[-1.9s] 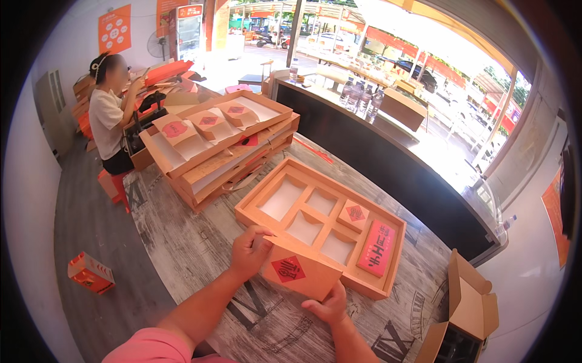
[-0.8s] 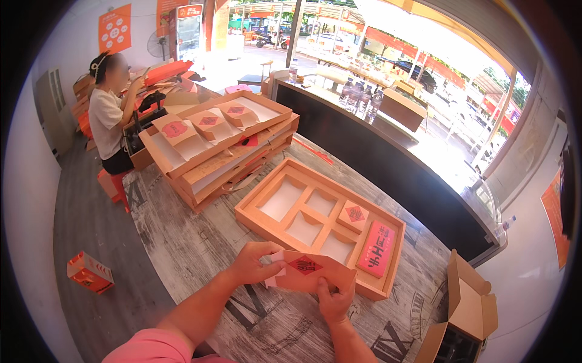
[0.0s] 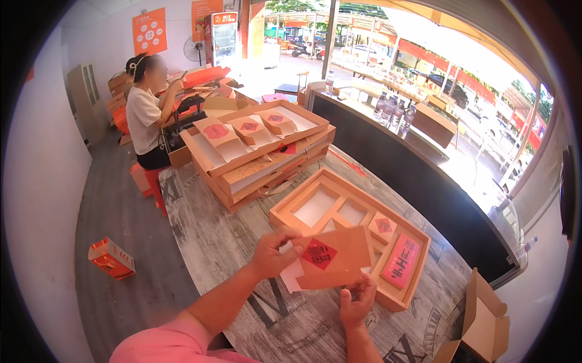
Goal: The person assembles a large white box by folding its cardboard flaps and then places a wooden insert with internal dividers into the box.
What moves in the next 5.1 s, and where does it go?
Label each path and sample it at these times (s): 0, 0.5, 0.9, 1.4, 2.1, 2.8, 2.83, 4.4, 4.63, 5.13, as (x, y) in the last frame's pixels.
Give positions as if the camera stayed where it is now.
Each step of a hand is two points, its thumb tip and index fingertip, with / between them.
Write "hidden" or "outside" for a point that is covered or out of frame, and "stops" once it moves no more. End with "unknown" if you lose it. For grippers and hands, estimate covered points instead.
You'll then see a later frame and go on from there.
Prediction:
small kraft box with red diamond label: (331, 259) (248, 107) (250, 116) (242, 116) stops
small kraft box with red diamond label: (383, 227) (383, 227) (383, 227) (383, 227) (387, 223) (320, 250) (322, 256) (331, 270) stops
left hand: (299, 248)/(301, 240) (230, 109)/(231, 105) (245, 123)/(241, 120) (348, 215)/(358, 204) (375, 232)/(389, 211) (315, 281)/(300, 234) (317, 284)/(303, 237) (308, 264)/(314, 253) (308, 267)/(314, 253) (305, 275)/(315, 247)
right hand: (340, 287)/(359, 274) (330, 289)/(341, 276) (327, 291)/(338, 278) (324, 284)/(327, 281) (320, 287)/(327, 274) (322, 285)/(340, 266) (323, 285)/(340, 266) (345, 282)/(356, 262) (345, 283)/(354, 263) (346, 281)/(350, 266)

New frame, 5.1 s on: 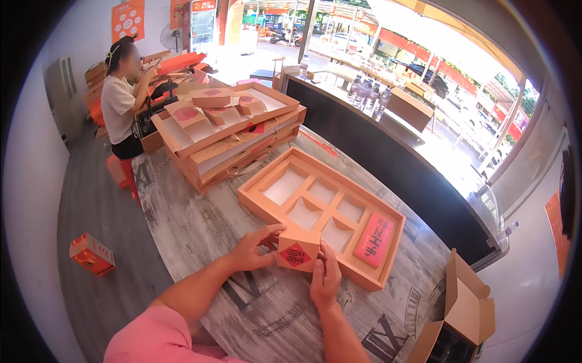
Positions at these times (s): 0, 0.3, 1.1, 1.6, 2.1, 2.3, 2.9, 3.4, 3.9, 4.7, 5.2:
small kraft box with red diamond label: (297, 250) (296, 251) (292, 254) (289, 257) (290, 251) (291, 252) (294, 257) (300, 262) (299, 258) (304, 256) (307, 253)
right hand: (318, 261)/(321, 245) (317, 261)/(322, 245) (293, 277)/(312, 262) (288, 280)/(316, 270) (294, 275)/(319, 273) (293, 276)/(314, 271) (283, 292)/(303, 260) (286, 281)/(297, 268) (293, 276)/(303, 265) (300, 274)/(306, 268) (312, 272)/(315, 269)

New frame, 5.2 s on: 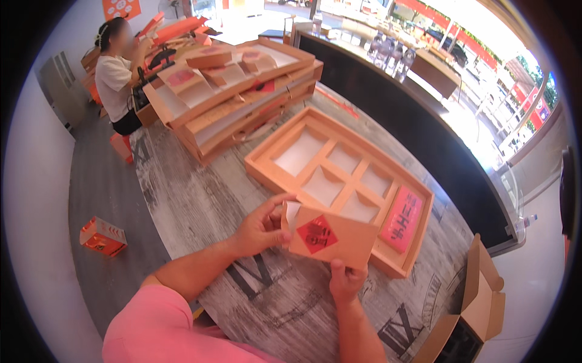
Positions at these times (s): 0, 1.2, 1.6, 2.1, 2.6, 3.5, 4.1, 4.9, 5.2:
small kraft box with red diamond label: (327, 237) (324, 246) (320, 248) (329, 243) (326, 243) (320, 258) (299, 260) (306, 222) (299, 213)
left hand: (289, 237)/(293, 195) (290, 235)/(292, 212) (293, 245)/(295, 209) (291, 250)/(294, 208) (285, 247)/(292, 228) (290, 251)/(286, 247) (283, 251)/(276, 246) (282, 229)/(284, 216) (274, 218)/(279, 207)
right hand: (333, 258)/(336, 253) (317, 270)/(327, 258) (311, 274)/(323, 256) (326, 260)/(339, 246) (326, 255)/(341, 243) (333, 253)/(347, 244) (314, 257)/(328, 248) (320, 252)/(324, 245) (317, 254)/(324, 240)

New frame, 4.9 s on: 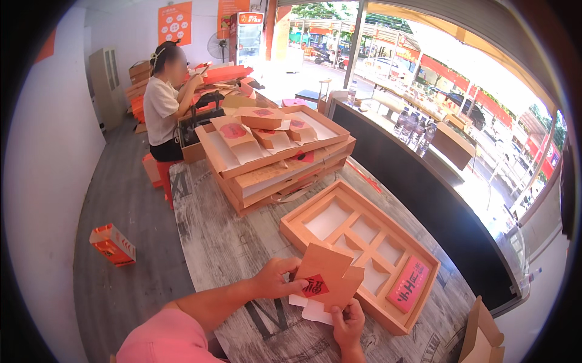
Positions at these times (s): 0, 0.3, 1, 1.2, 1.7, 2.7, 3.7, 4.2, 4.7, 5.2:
small kraft box with red diamond label: (326, 280) (321, 271) (199, 141) (207, 139) (228, 132) (234, 132) stops
long kraft box with red printed face: (409, 283) (409, 283) (409, 283) (409, 283) (409, 283) (409, 283) (413, 281) (414, 281) (415, 277) (416, 272)
left hand: (306, 283)/(309, 272) (300, 272)/(305, 264) (188, 140)/(180, 132) (193, 132)/(190, 131) (221, 132)/(213, 126) (386, 308)/(417, 282) (397, 310)/(424, 286) (404, 310)/(421, 292) (403, 299)/(426, 282) (394, 291)/(411, 253)
right hand: (333, 307)/(337, 301) (330, 308)/(338, 297) (324, 309)/(336, 293) (324, 309)/(336, 294) (322, 310)/(333, 294) (327, 311)/(334, 303) (326, 308)/(339, 293) stops

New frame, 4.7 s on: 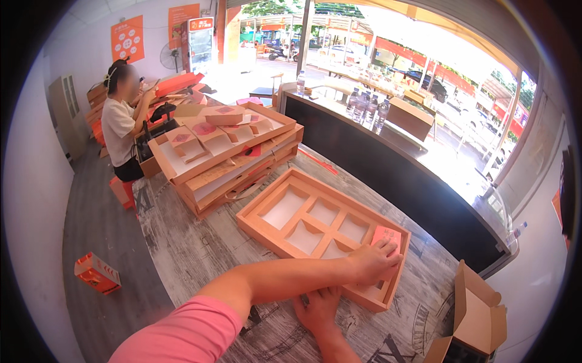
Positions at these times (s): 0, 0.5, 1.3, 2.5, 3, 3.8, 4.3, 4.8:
long kraft box with red printed face: (383, 251) (372, 245) (294, 256) (285, 260) (282, 262) (283, 254) stops
left hand: (377, 275)/(398, 255) (358, 268)/(367, 227) (264, 248)/(279, 230) (254, 244)/(266, 228) (248, 233)/(260, 222) (247, 225)/(252, 208) (253, 230)/(258, 214) (252, 232)/(247, 204)
right hand: (296, 294)/(302, 279) (298, 293)/(304, 281) (333, 293)/(349, 269) (310, 296)/(328, 281) (304, 299)/(322, 282) (311, 291)/(319, 276) (310, 294)/(322, 276) (307, 296)/(326, 287)

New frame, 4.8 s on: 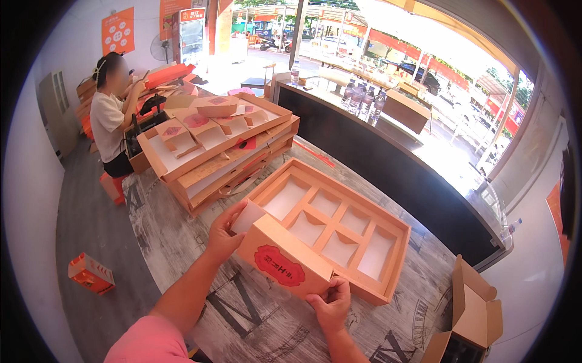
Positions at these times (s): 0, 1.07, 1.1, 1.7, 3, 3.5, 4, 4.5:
long kraft box with red printed face: (284, 259) (296, 260) (296, 260) (302, 263) (320, 256) (317, 257) (313, 258) (305, 217)
left hand: (248, 230)/(242, 200) (252, 228)/(242, 202) (253, 229)/(243, 202) (255, 234)/(255, 209) (263, 253)/(269, 232) (263, 244)/(274, 230) (267, 249)/(274, 229) (266, 254)/(274, 245)
right hand: (307, 295)/(326, 285) (307, 294)/(311, 286) (307, 294)/(311, 287) (309, 296)/(311, 287) (333, 292)/(335, 278) (316, 297)/(321, 285) (308, 297)/(316, 286) (319, 301)/(346, 274)

